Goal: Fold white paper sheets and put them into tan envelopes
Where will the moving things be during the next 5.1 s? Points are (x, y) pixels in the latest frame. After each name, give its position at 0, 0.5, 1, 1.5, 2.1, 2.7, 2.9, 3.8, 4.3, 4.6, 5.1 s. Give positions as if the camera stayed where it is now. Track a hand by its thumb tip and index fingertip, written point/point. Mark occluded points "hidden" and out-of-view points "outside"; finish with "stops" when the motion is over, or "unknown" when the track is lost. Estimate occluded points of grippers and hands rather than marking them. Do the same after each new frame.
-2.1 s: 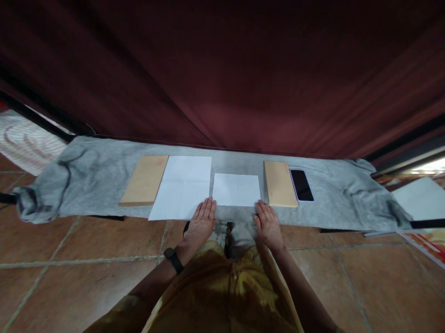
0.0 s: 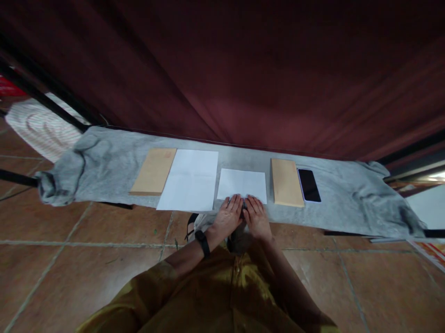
folded white paper sheet: (242, 185) (242, 186) (243, 185) (242, 186) (243, 189) (238, 185) (241, 192) (244, 196) (245, 190) stops
left hand: (242, 217)/(244, 201) (237, 218)/(235, 199) (229, 193)/(230, 184) (241, 177)/(241, 168) (237, 178)/(235, 176) (228, 186)/(224, 183) (232, 194)/(228, 190) (235, 199)/(231, 196) (226, 201)/(228, 199) (230, 196)/(228, 199) (231, 195)/(226, 198)
right hand: (246, 212)/(245, 199) (256, 214)/(255, 201) (257, 218)/(257, 204) (259, 231)/(254, 214) (259, 231)/(254, 213) (264, 219)/(259, 208) (266, 218)/(263, 206) (263, 212)/(257, 202) (260, 201)/(258, 202) (259, 199)/(259, 201) (259, 199)/(260, 199)

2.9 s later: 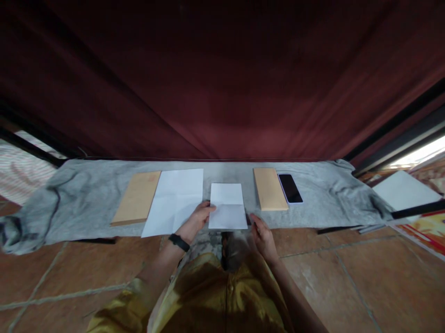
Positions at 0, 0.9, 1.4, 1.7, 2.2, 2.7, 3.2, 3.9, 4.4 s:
left hand: (219, 209)/(215, 206) (222, 213)/(219, 211) (214, 217)/(215, 214) (218, 211)/(216, 214) (219, 210)/(214, 214) (219, 209)/(214, 213) (220, 210)/(215, 212) (225, 219)/(228, 211) (227, 230)/(230, 216)
right hand: (254, 227)/(250, 216) (251, 222)/(244, 213) (247, 211)/(245, 212) (246, 209)/(246, 211) (246, 209)/(247, 209) (247, 211)/(248, 205) (235, 221)/(230, 210) stops

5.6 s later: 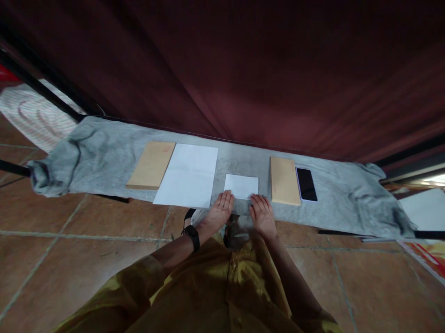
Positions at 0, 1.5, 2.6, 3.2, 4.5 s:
left hand: (225, 210)/(233, 198) (240, 212)/(246, 199) (238, 211)/(239, 197) (244, 213)/(247, 199) (244, 213)/(247, 200)

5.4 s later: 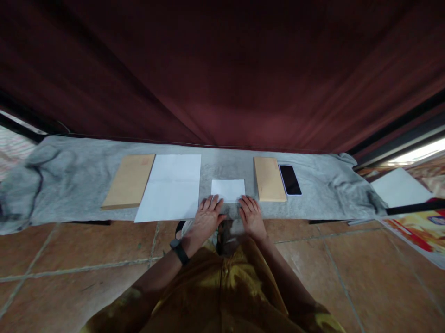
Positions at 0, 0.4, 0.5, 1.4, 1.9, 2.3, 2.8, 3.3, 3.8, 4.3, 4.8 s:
left hand: (223, 215)/(223, 201) (217, 216)/(214, 201) (217, 216)/(215, 201) (221, 219)/(221, 203) (218, 219)/(221, 203) (216, 214)/(217, 196) (225, 191)/(226, 192) (218, 192)/(218, 184) (217, 190)/(218, 181) (222, 215)/(226, 203) (220, 218)/(220, 204)
right hand: (241, 211)/(238, 201) (241, 211)/(238, 200) (241, 210)/(238, 200) (241, 208)/(237, 199) (236, 185)/(232, 180) (241, 186)/(239, 187) (232, 195)/(229, 193) (237, 212)/(230, 201) stops

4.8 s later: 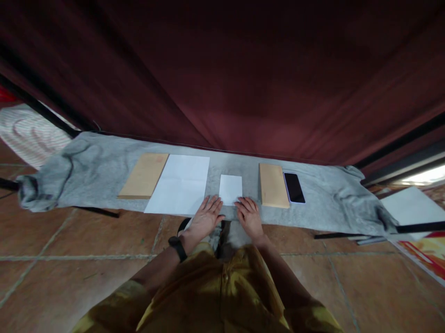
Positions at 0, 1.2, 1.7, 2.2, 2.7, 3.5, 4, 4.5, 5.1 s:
left hand: (223, 217)/(224, 204) (239, 219)/(239, 205) (239, 219)/(239, 204) (239, 221)/(238, 207) (239, 219)/(238, 206) (222, 210)/(227, 205) (231, 214)/(236, 206) (216, 213)/(221, 205) (230, 216)/(235, 205)
right hand: (239, 210)/(234, 204) (239, 193)/(235, 188) (239, 184)/(237, 179) (240, 202)/(238, 198) (239, 192)/(236, 188) (243, 210)/(239, 204) stops

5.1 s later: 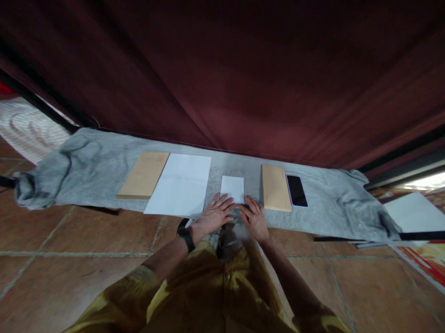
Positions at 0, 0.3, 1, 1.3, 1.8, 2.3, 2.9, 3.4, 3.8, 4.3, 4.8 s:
left hand: (231, 219)/(236, 207) (223, 219)/(227, 206) (237, 225)/(238, 207) (236, 225)/(238, 208) (228, 224)/(228, 206) (223, 220)/(224, 204) (222, 219)/(224, 204) (220, 213)/(222, 199) (209, 202)/(213, 188) (232, 221)/(236, 208) (229, 219)/(231, 205)
right hand: (241, 213)/(237, 206) (243, 214)/(238, 206) (242, 216)/(238, 206) (241, 215)/(238, 205) (240, 208)/(236, 200) (241, 203)/(237, 195) (239, 182)/(238, 177) (244, 184)/(245, 183) (251, 192)/(255, 195) (249, 201)/(250, 202) (234, 212)/(229, 204)

